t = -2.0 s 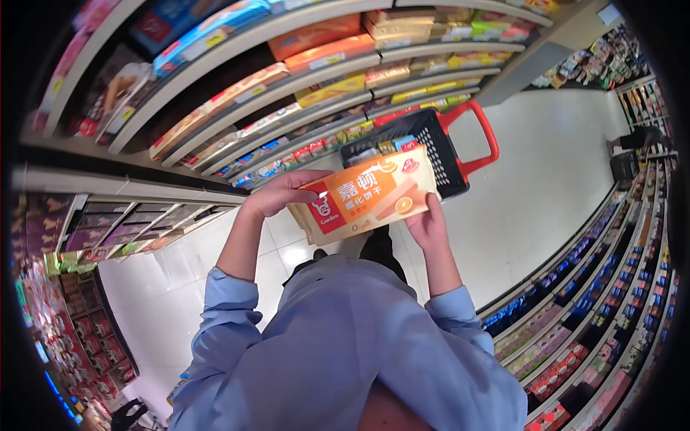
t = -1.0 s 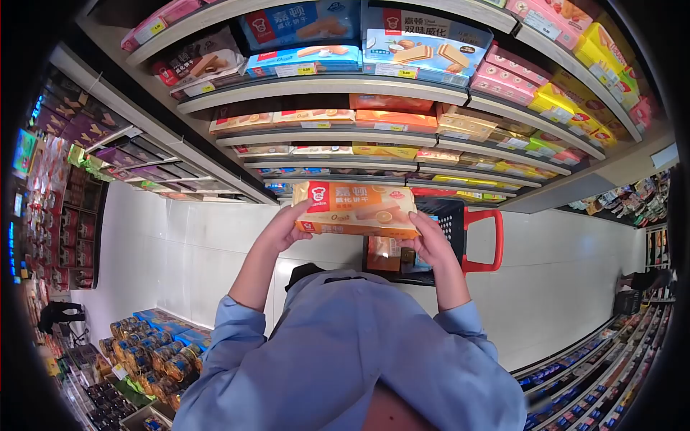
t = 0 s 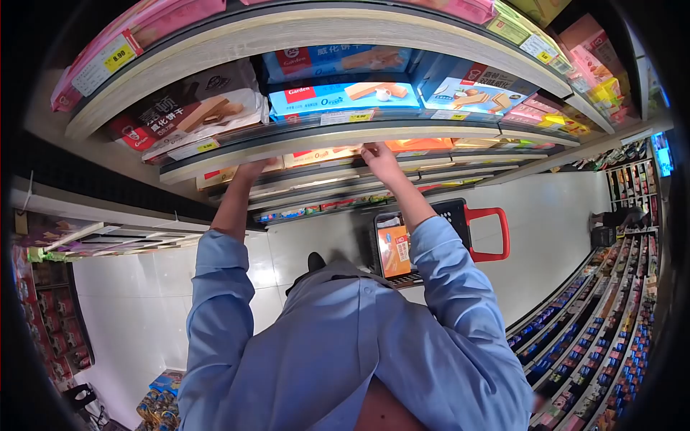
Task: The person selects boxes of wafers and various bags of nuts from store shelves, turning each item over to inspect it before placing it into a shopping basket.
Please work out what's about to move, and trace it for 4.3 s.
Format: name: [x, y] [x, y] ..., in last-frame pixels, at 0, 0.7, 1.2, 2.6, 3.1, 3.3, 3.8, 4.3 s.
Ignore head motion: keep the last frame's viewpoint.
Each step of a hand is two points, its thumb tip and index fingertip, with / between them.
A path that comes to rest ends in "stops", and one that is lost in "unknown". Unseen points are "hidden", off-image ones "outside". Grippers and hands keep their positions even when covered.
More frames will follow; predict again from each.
orange wafer box: [395, 249] [395, 249] [395, 249] [421, 247] [434, 250] [429, 251] [428, 224] [415, 153]
left hand: [270, 149]/[271, 149] [297, 201]/[281, 181] [414, 265]/[408, 259] [417, 253]/[408, 251] [428, 276]/[425, 267] [417, 275]/[417, 268] [408, 248]/[400, 233] [400, 175]/[391, 163]
right hand: [361, 150]/[363, 143] [412, 254]/[412, 253] [430, 266]/[427, 266] [445, 257]/[444, 248] [479, 272]/[476, 254] [469, 280]/[464, 264] [477, 240]/[474, 221] [466, 156]/[470, 135]

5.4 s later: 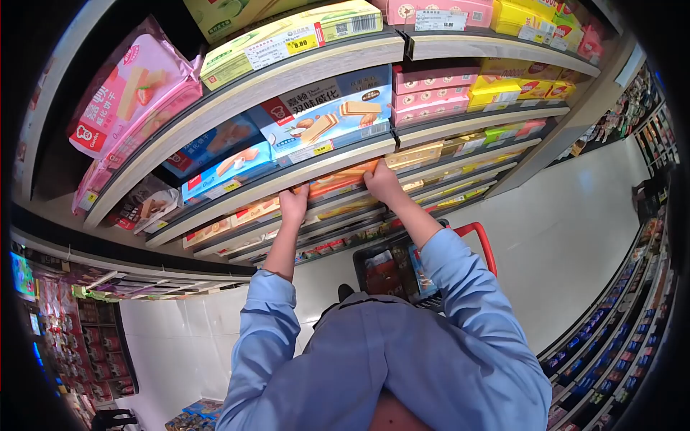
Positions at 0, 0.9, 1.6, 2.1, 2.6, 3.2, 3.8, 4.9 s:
blue wafer pack: [423, 272] [423, 272] [423, 261] [423, 264] [387, 294] [376, 278] [203, 183] [204, 176]
left hand: [304, 185]/[295, 181] [414, 297]/[410, 292] [427, 276]/[423, 278] [426, 274]/[424, 277] [384, 309]/[388, 306] [335, 303]/[338, 289] [176, 222]/[166, 209] [179, 198]/[165, 187]
right hand: [368, 170]/[377, 163] [433, 279]/[434, 283] [424, 281]/[426, 279] [424, 283]/[432, 280] [415, 305]/[416, 300] [428, 258]/[419, 251] [242, 171]/[250, 146] [242, 169]/[241, 158]

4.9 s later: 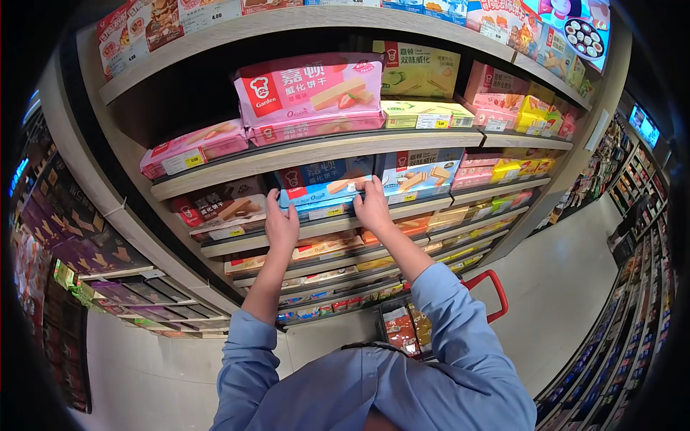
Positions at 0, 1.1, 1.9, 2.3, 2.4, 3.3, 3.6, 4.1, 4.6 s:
blue wafer pack: [326, 193] [345, 194] [345, 194] [345, 194] [345, 194] hidden hidden hidden hidden
black shopping basket with red handle: [415, 328] [415, 328] [426, 319] [434, 316] [436, 314] [502, 298] [522, 294] [552, 285] [575, 269]
left hand: [292, 205]/[276, 191] [374, 314]/[368, 301] [508, 315]/[503, 310] [511, 313]/[507, 310] [512, 313]/[508, 311] [550, 299]/[549, 296] [562, 296]/[561, 293] [582, 283]/[579, 279] [594, 260]/[593, 256]
right hand: [359, 196]/[361, 188] [436, 283]/[440, 273] [507, 304]/[506, 300] [506, 305]/[506, 299] [510, 304]/[509, 297] [550, 290]/[546, 289] [563, 288]/[559, 287] [583, 268]/[580, 268] [593, 251]/[588, 250]

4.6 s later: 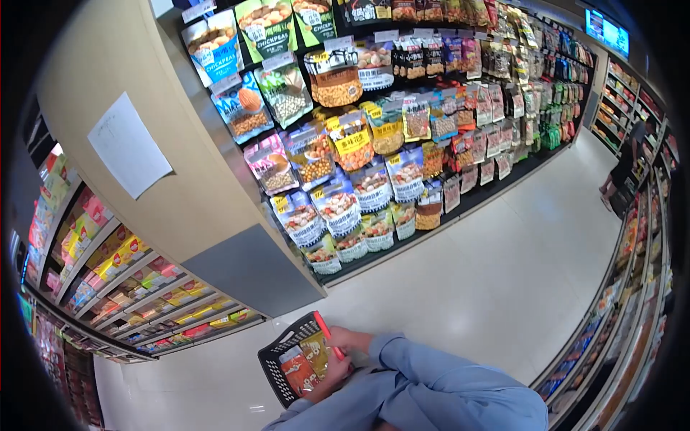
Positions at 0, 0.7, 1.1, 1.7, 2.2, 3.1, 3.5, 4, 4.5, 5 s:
black shopping basket with red handle: [302, 361] [353, 323] [365, 293] [385, 252] [385, 249] [383, 255] stops
brown and white sunflower seed bag: [333, 75] [333, 75] [333, 75] [333, 75] [333, 75] [351, 76] [376, 110] [361, 140] [386, 162] [400, 259]
left hand: [348, 358]/[345, 349] [403, 312]/[398, 306] [415, 277]/[410, 271] [441, 238]/[434, 232] [419, 220]/[416, 218] [334, 72]/[335, 74] [355, 112]/[358, 112] [369, 160]/[369, 159] [379, 172]/[379, 172] [389, 258]/[392, 262]
right hand: [327, 344]/[325, 336] [371, 284]/[370, 283] [385, 252]/[385, 253] [414, 217]/[413, 216] [418, 206]/[416, 207] [432, 160]/[432, 157] [400, 105]/[391, 109] [384, 160]/[379, 140] [397, 154]/[391, 159] [409, 250]/[407, 254]

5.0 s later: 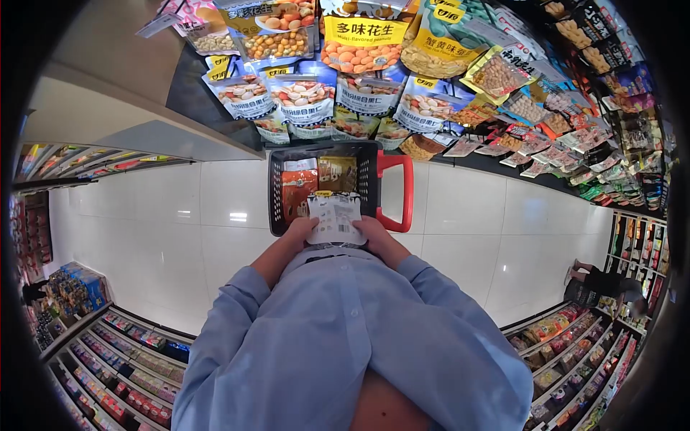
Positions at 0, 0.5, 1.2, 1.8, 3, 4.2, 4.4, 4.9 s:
brown and white sunflower seed bag: [335, 219] [339, 204] [340, 191] [336, 188] stops
green and white pistachio bag: hidden hidden hidden hidden hidden [199, 61] [163, 103] [222, 83]
left hand: [319, 218]/[322, 221] [324, 206]/[323, 204] [331, 185]/[335, 187] [321, 206]/[319, 203] unknown
right hand: [351, 221]/[347, 218] [354, 207]/[353, 206] [344, 190]/[354, 176] [351, 197]/[352, 196] [422, 186]/[413, 179] [237, 59]/[220, 41] [185, 103]/[174, 83] [207, 125]/[223, 88]

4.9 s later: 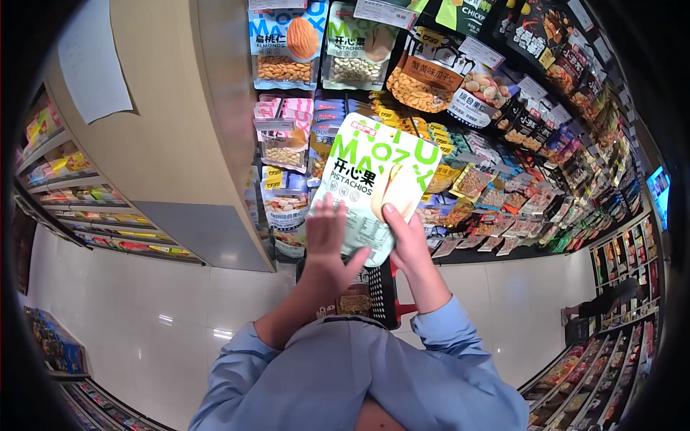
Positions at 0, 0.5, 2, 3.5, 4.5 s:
green and white pistachio bag: [372, 189] [340, 219] [349, 281] stops
blue almond bag: [287, 45] [287, 45] hidden [284, 72] [359, 166]
left hand: [352, 245]/[338, 201] [325, 238]/[329, 230] [349, 309]/[349, 308] [245, 102]/[241, 83] [327, 186]/[333, 175]
right hand: [388, 206]/[381, 191] [364, 226]/[375, 208] [363, 305]/[362, 308] [303, 75]/[300, 75] [382, 181]/[379, 162]

